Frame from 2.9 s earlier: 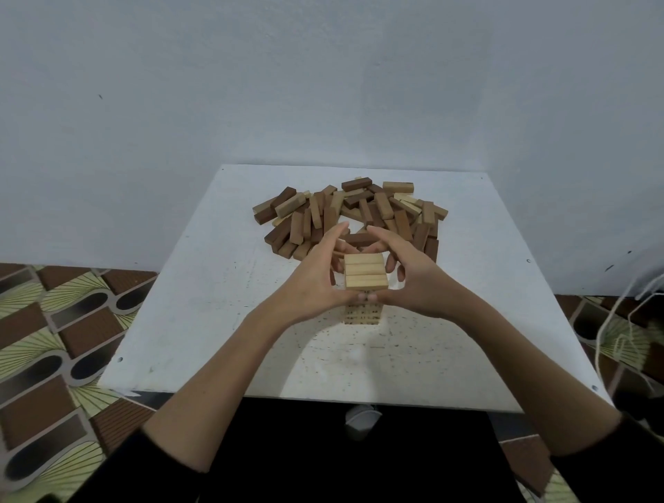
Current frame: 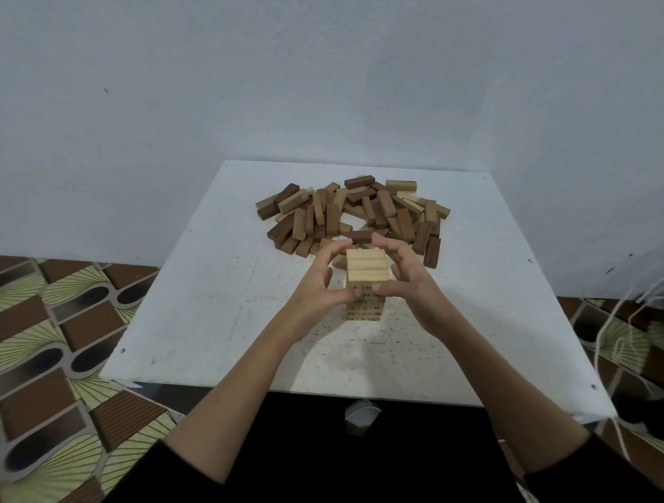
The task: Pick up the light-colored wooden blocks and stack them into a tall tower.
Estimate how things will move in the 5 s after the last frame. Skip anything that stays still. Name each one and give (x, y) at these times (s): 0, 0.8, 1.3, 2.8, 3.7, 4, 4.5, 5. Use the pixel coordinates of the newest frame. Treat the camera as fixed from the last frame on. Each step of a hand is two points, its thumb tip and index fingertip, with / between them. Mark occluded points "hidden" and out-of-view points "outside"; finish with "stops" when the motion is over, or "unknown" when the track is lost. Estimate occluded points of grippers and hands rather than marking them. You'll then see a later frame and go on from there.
set of three light wooden blocks: hidden hidden hidden hidden (289, 181) (292, 168) (267, 252) (271, 286)
left hand: (361, 292)/(356, 241) (367, 298)/(348, 237) (368, 296)/(347, 237) (277, 211)/(281, 212) (279, 187)/(278, 186) (287, 162)/(283, 159) (265, 262)/(268, 250) (267, 280)/(263, 265)
right hand: (369, 289)/(367, 244) (370, 294)/(377, 240) (372, 287)/(381, 240) (307, 193)/(303, 191) (303, 172)/(302, 162) (298, 175)/(303, 160) (273, 237)/(270, 233) (284, 277)/(284, 268)

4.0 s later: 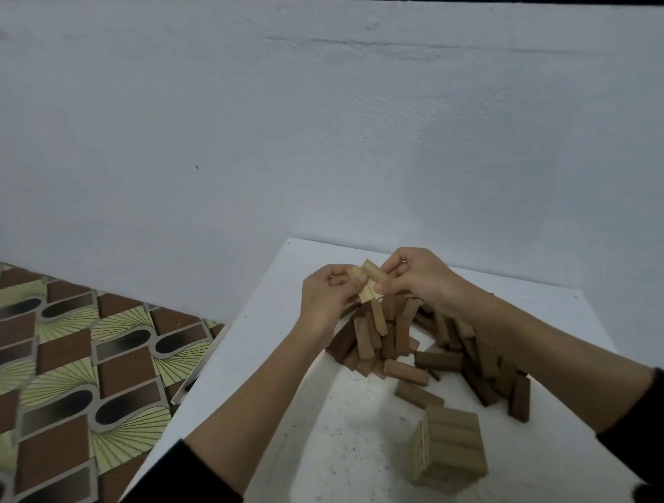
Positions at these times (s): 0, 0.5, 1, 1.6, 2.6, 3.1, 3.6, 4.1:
set of three light wooden blocks: (368, 283) (328, 378) (323, 408) (322, 410) (374, 385) (455, 429) stops
left hand: (363, 277)/(358, 271) (322, 384)/(328, 372) (319, 400)/(316, 378) (320, 434)/(320, 376) (375, 416)/(370, 333) (463, 462)/(455, 365) (458, 473)/(453, 365) (459, 467)/(451, 369)
right hand: (374, 293)/(381, 277) (339, 369)/(337, 362) (339, 402)/(340, 389) (321, 429)/(328, 376) (381, 412)/(372, 335) (452, 453)/(457, 373) (450, 471)/(456, 378) (445, 470)/(449, 377)

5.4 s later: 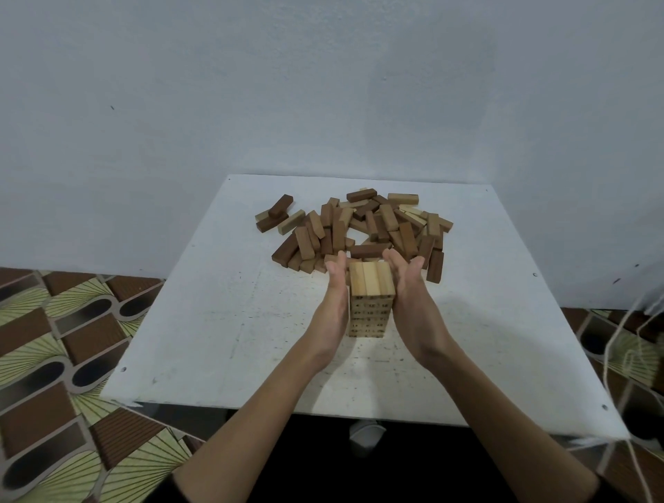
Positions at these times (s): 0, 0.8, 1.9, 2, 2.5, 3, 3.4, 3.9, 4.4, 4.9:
left hand: (330, 254)/(347, 249) (342, 262)/(358, 250) (367, 327)/(350, 249) (367, 326)/(351, 249) (366, 323)/(352, 250) (378, 309)/(353, 233) (376, 308)/(355, 234) (377, 272)/(360, 219) (389, 209)/(395, 204) (397, 201)/(396, 207)
right hand: (413, 252)/(385, 243) (407, 255)/(382, 249) (370, 324)/(385, 243) (370, 324)/(386, 243) (371, 319)/(385, 241) (370, 309)/(382, 239) (372, 309)/(381, 239) (380, 276)/(391, 217) (434, 208)/(426, 204) (416, 215)/(416, 210)

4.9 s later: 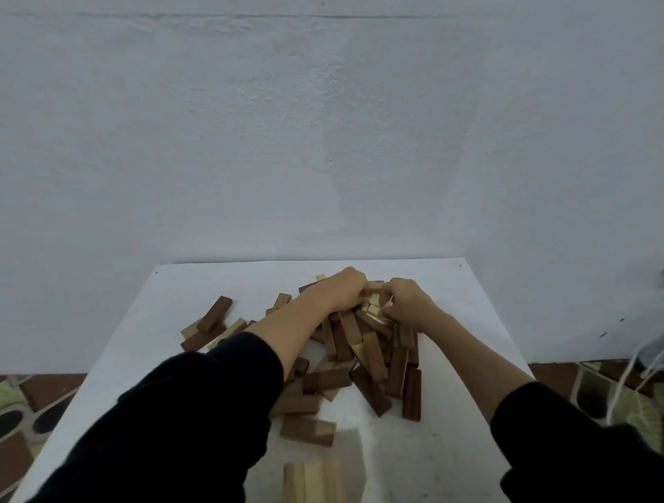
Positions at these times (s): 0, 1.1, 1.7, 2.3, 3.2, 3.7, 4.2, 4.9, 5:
set of three pale wooden blocks: (375, 305) (380, 252) (257, 272) (155, 483) (173, 488) (173, 457) (166, 465) (167, 463) (161, 464)
left hand: (359, 297)/(358, 303) (381, 244)/(375, 247) (257, 260)/(266, 255) (148, 471)/(159, 461) outside/(167, 436) (177, 478)/(158, 411) (174, 478)/(148, 414) (174, 482)/(147, 414) (173, 484)/(141, 415)
right hand: (383, 310)/(383, 303) (389, 259)/(376, 263) (272, 261)/(264, 289) (181, 462)/(181, 451) (215, 490)/(190, 452) (198, 477)/(197, 425) outside/(188, 426) (168, 499)/(188, 430) (180, 486)/(193, 425)

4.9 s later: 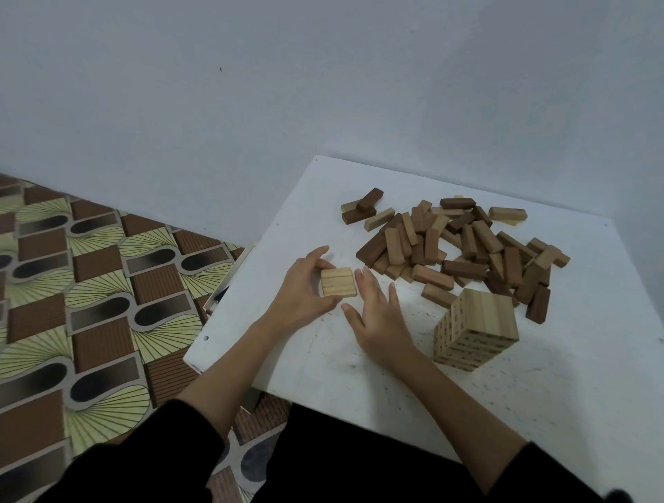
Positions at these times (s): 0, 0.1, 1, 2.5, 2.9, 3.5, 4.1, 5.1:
set of three pale wooden blocks: (338, 282) (336, 281) (456, 243) (495, 310) stops
left hand: (342, 296)/(330, 246) (342, 296)/(328, 244) (448, 268)/(440, 181) (489, 337)/(481, 248) (509, 333)/(474, 256) (465, 293)/(463, 280) (463, 298)/(491, 283) (485, 338)/(476, 247)
right hand: (344, 300)/(358, 266) (351, 297)/(362, 263) (459, 262)/(463, 205) (485, 337)/(489, 270) (492, 325)/(511, 259) (552, 313)/(503, 273) (537, 310)/(499, 280) (488, 335)/(508, 263)

